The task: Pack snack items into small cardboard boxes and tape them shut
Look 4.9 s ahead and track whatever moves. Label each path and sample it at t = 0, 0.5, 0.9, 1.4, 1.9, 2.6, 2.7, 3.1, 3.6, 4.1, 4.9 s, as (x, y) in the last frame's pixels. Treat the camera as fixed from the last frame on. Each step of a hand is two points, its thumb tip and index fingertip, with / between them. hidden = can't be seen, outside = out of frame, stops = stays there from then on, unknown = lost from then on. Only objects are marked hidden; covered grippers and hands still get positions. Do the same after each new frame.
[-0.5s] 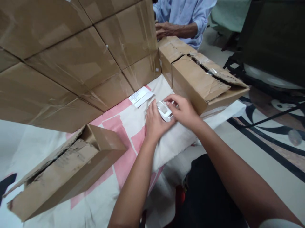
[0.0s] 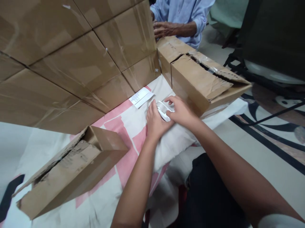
white tape dispenser: (164, 111) (163, 112) (163, 112) (163, 112) (164, 113) (166, 112) (166, 112) (169, 116) (166, 115) (168, 114) (167, 112)
left hand: (173, 118)/(155, 99) (173, 117)/(156, 100) (172, 117)/(156, 100) (173, 117)/(155, 99) (174, 119)/(156, 99) (173, 117)/(155, 99) (173, 117)/(156, 99) (176, 122)/(172, 106) (173, 123)/(178, 118) (173, 117)/(163, 103) (176, 119)/(157, 102)
right hand: (169, 112)/(164, 103) (166, 108)/(160, 105) (166, 107)/(162, 109) (168, 107)/(162, 111) (178, 115)/(172, 120) (190, 131)/(178, 133) (190, 132)/(180, 136) (195, 133)/(188, 135) (195, 133)/(187, 134) (193, 133)/(183, 133) (193, 134)/(175, 134)

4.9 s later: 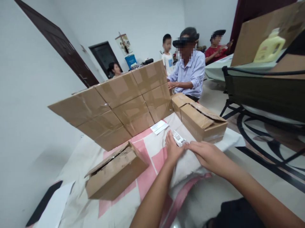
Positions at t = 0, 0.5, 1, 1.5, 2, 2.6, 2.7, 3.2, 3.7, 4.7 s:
strip of clear tape: (186, 144) (142, 171) (102, 183) (103, 154) (103, 157) (82, 185) (82, 186) (84, 187) (82, 186) (78, 177)
left hand: (185, 144)/(170, 130) (150, 182)/(146, 157) (85, 200)/(97, 192) (112, 170)/(117, 162) (106, 166)/(114, 153) (102, 169)/(111, 153) (102, 169)/(110, 154) (94, 168)/(104, 156) (95, 180)/(109, 158) (93, 164)/(103, 157)
right hand: (195, 151)/(183, 150) (146, 168)/(139, 170) (106, 177)/(110, 176) (99, 146)/(105, 143) (109, 156)/(102, 153) (91, 193)/(72, 195) (92, 192)/(73, 194) (93, 191)/(75, 193) (92, 191)/(76, 193) (85, 173)/(78, 175)

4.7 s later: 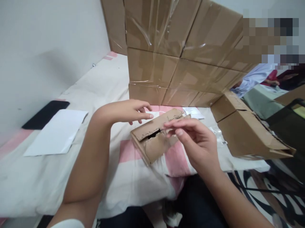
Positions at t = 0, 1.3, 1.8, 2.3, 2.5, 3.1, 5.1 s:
small brown cardboard box: (156, 135) (161, 132) (161, 132) (161, 133) (161, 133) (162, 132) (148, 134)
strip of clear tape: (166, 130) (147, 140) (149, 138) (147, 141) (148, 142) (149, 144) (130, 129)
left hand: (155, 117)/(152, 112) (145, 131)/(154, 113) (149, 126)/(152, 114) (150, 135)/(151, 123) (151, 136)/(151, 124) (152, 135)/(151, 122) (132, 122)/(134, 121)
right hand: (176, 130)/(173, 128) (155, 145)/(149, 139) (159, 145)/(152, 138) (157, 153)/(151, 152) (158, 157)/(152, 156) (162, 169)/(155, 160) (190, 119)/(189, 117)

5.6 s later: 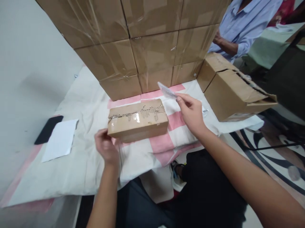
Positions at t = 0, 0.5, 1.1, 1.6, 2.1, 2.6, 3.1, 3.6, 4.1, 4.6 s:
white sheet of blue-bordered labels: (168, 91) (174, 123) (178, 135) (177, 141) (178, 139) (174, 139) (174, 139) (175, 138) (176, 141) (174, 140)
left hand: (109, 133)/(106, 129) (156, 128)/(154, 125) (179, 144)/(175, 142) (183, 149)/(184, 148) (184, 149)/(183, 134) (183, 150)/(183, 135) (185, 149)/(182, 134) (183, 147)/(182, 138) (187, 149)/(182, 141) (184, 147)/(182, 144)
right hand: (178, 97)/(172, 94) (175, 151)/(166, 150) (188, 138)/(185, 125) (187, 144)/(186, 141) (184, 141)/(188, 144) (178, 148)/(178, 150) (179, 145)/(185, 151) (180, 145)/(181, 148) (181, 145)/(188, 150) (180, 144)/(191, 150)

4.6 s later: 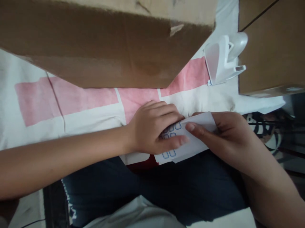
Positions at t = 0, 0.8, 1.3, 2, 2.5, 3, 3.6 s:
white sheet of blue-bordered labels: (187, 138) (189, 123) (187, 129) (194, 123) (191, 126) outside outside
left hand: (190, 136)/(181, 124) (183, 131)/(183, 119) (175, 113)/(181, 99) (180, 127)/(180, 116) (177, 112)/(174, 116) (179, 111)/(169, 122) (176, 99)/(162, 116)
right hand: (182, 129)/(198, 141) (187, 128)/(187, 129) (184, 126)/(182, 122) (183, 127)/(183, 130) (190, 122)/(188, 125) outside (184, 90)/(176, 118)

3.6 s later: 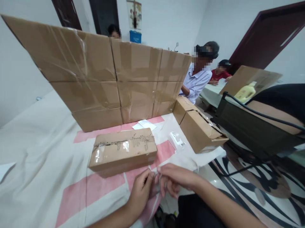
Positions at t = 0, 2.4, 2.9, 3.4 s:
small brown cardboard box: (124, 152) (164, 147) (255, 189) (233, 170)
strip of clear tape: (99, 154) (156, 136) hidden hidden
right hand: (156, 167)/(158, 183) (186, 200)/(207, 149) outside (237, 194)/(288, 194)

